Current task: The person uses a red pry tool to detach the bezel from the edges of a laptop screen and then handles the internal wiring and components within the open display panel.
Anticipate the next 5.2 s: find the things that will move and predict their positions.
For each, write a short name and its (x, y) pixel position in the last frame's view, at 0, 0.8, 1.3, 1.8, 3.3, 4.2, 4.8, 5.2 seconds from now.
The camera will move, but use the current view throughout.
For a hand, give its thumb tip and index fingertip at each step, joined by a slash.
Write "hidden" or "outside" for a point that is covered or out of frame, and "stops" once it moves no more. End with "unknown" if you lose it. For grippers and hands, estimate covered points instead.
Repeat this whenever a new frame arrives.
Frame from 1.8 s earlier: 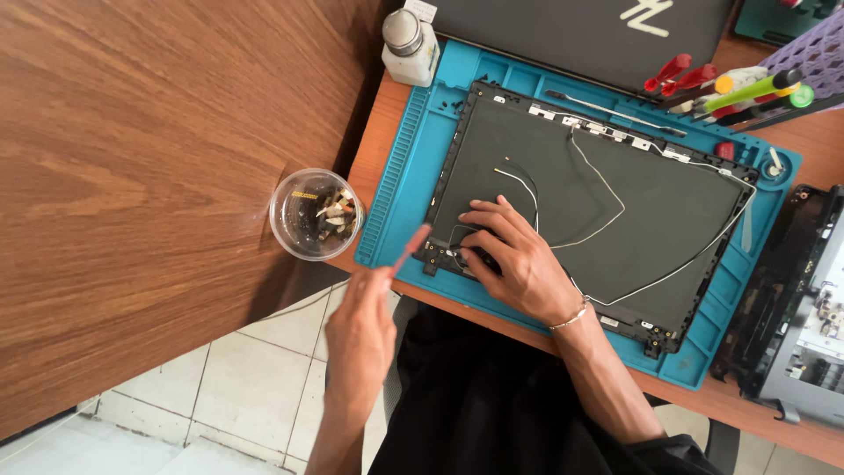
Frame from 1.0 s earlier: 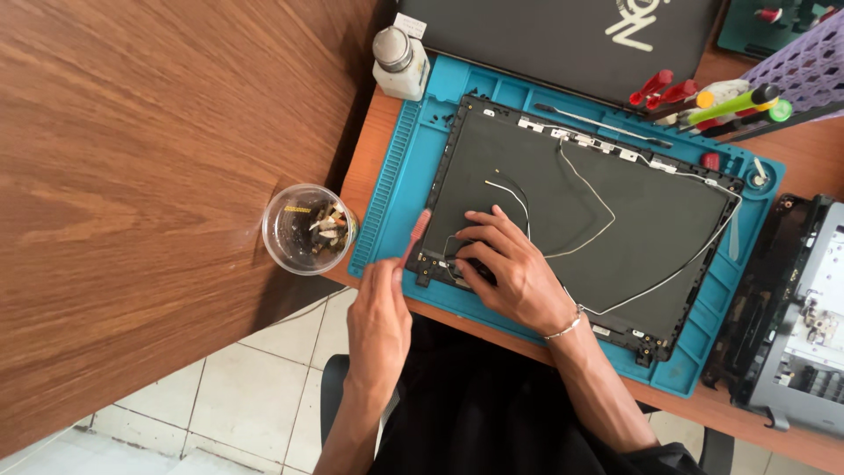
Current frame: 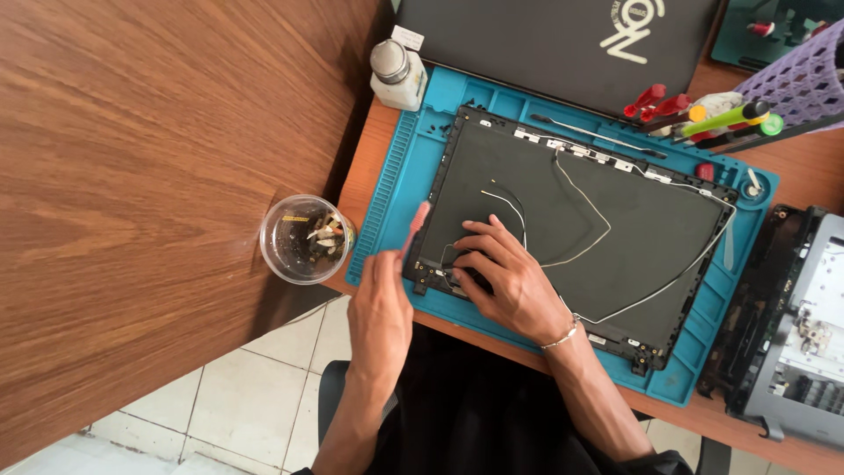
red toothbrush-like tool: (411, 234) (430, 237) (423, 218) (425, 201) (431, 188) (410, 247) (395, 277) (390, 283)
left hand: (401, 268)/(400, 263) (413, 266)/(411, 260) (412, 246)/(410, 240) (416, 228)/(413, 226) (423, 211)/(419, 213) (394, 278)/(393, 277) (377, 310)/(380, 287) (369, 312)/(373, 294)

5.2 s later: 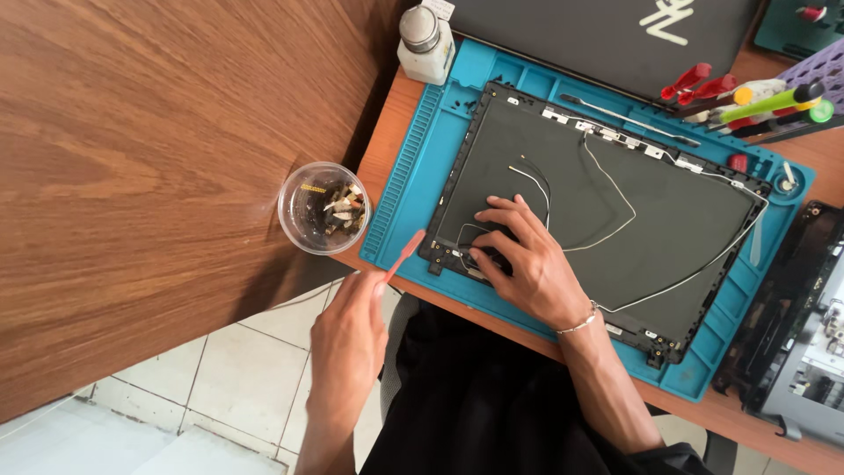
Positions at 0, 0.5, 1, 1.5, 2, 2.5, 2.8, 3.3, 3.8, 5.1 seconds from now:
red toothbrush-like tool: (402, 257) (406, 263) (399, 272) (398, 260) (401, 270) (403, 265) (405, 272) (413, 276) (408, 274) (415, 252)
left hand: (378, 285)/(384, 267) (377, 288)/(385, 274) (368, 289)/(372, 285) (364, 283)/(369, 279) (368, 288)/(370, 288) (369, 282)/(373, 282) (367, 289)/(371, 291) (376, 291)/(377, 291) (372, 286)/(379, 284) (380, 267)/(380, 268)

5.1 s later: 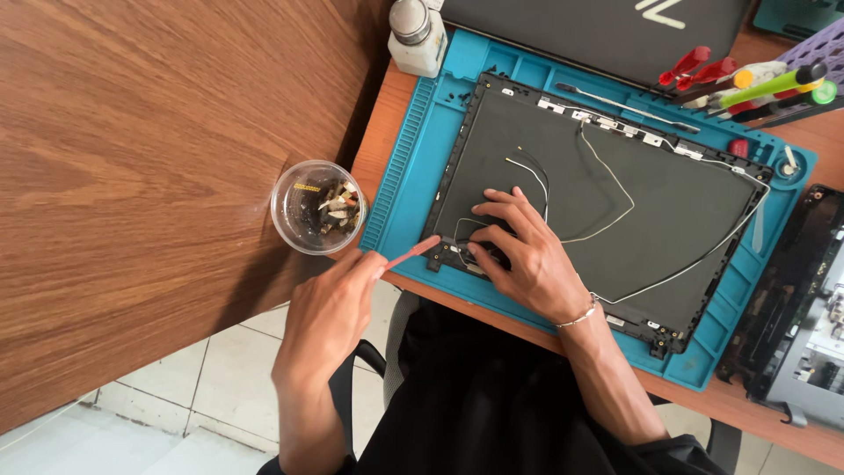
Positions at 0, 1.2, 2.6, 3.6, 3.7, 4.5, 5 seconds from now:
red toothbrush-like tool: (409, 255) (418, 276) (422, 272) (420, 278) (423, 276) (429, 275) (427, 282)
left hand: (374, 271)/(375, 272) (383, 286)/(383, 288) (391, 287)/(389, 285) (377, 303)/(419, 268) (388, 293)/(408, 276) (387, 299)/(394, 287) (387, 305)/(393, 296)

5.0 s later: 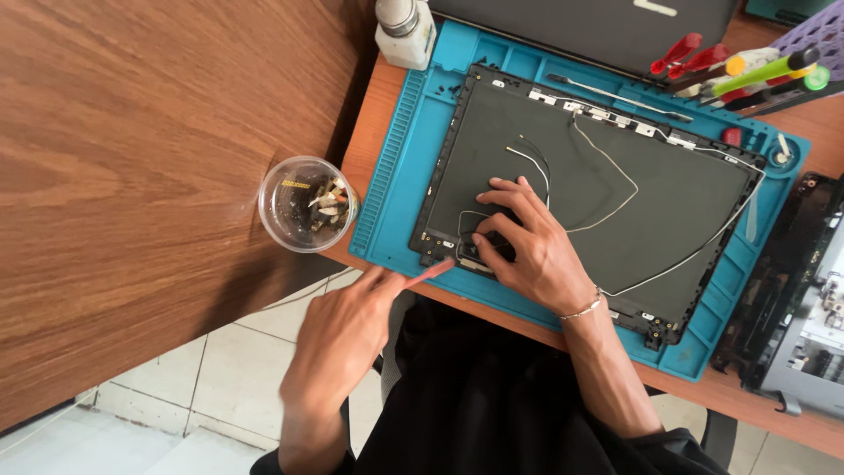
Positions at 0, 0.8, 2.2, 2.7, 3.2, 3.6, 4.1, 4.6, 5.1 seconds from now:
red toothbrush-like tool: (425, 276) (418, 270) (403, 267) (407, 268) (427, 262) (432, 261) (429, 275) (438, 286) (456, 297)
left hand: (385, 301)/(390, 291) (377, 297)/(388, 283) (366, 283)/(393, 257) (369, 290)/(372, 284) (393, 281)/(391, 281) (390, 283)/(393, 277) (397, 291)/(396, 287) (414, 313)/(416, 305) (430, 324)/(433, 314)
right hand: (479, 240)/(482, 233) (478, 240)/(482, 234) (480, 239)/(483, 232) (480, 239)/(485, 232) (484, 242)/(492, 239) (487, 243)/(496, 241) (486, 244)/(490, 235) (502, 272)/(496, 242) (517, 289)/(517, 265)

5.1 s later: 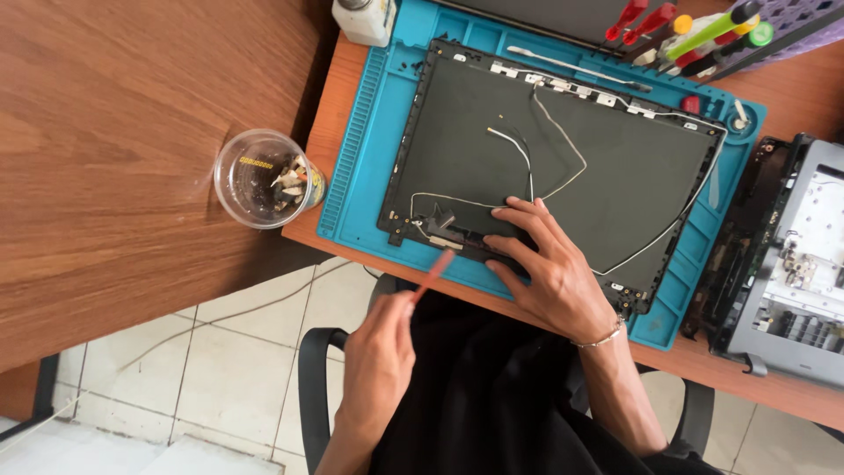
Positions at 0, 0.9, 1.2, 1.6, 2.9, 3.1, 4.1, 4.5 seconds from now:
red toothbrush-like tool: (430, 278) (446, 276) (444, 273) (457, 280) (474, 294) (487, 288) (501, 292) (504, 289)
left hand: (406, 306)/(408, 297) (422, 307)/(425, 293) (422, 305)/(426, 292) (429, 308)/(433, 296) (441, 314)/(443, 304) (453, 306)/(459, 298) (460, 308)/(471, 296) (466, 305)/(472, 299)
right hand: (490, 265)/(487, 241) (522, 280)/(525, 256) (526, 283)/(530, 257) (531, 285)/(535, 260) (542, 290)/(548, 262) (545, 292)/(552, 264) (578, 304)/(583, 280) (578, 306)/(583, 282)

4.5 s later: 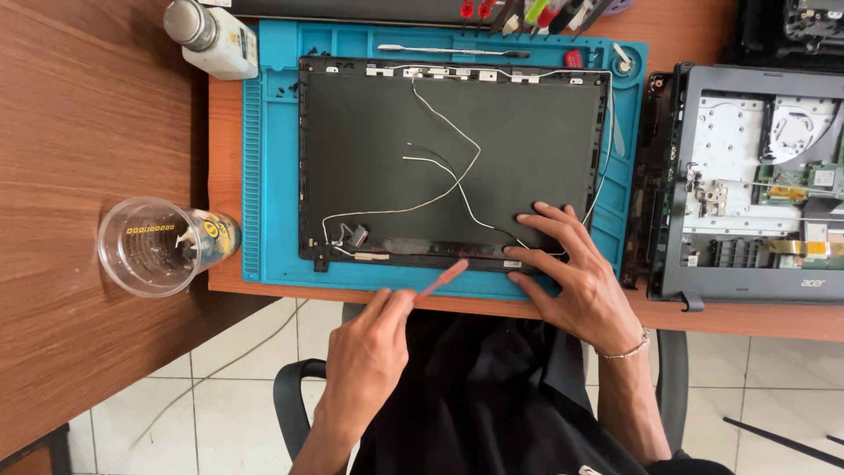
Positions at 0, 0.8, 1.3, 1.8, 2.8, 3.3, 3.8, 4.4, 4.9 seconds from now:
red toothbrush-like tool: (439, 281) (462, 282) (461, 283) (472, 272) (490, 279) (502, 272) (472, 273) (480, 273) (484, 285)
left hand: (407, 308)/(411, 300) (426, 304)/(429, 297) (422, 296)/(426, 292) (426, 268)/(431, 268) (436, 274)/(449, 271) (444, 270)/(460, 266) (422, 271)/(428, 273) (427, 277)/(441, 274) (431, 281)/(445, 280)
right hand: (513, 277)/(508, 253) (522, 278)/(514, 255) (525, 280)/(517, 255) (533, 280)/(525, 252) (537, 287)/(538, 243) (540, 289)/(537, 242) (553, 291)/(535, 243) (560, 294)/(529, 243) (566, 295)/(534, 245)

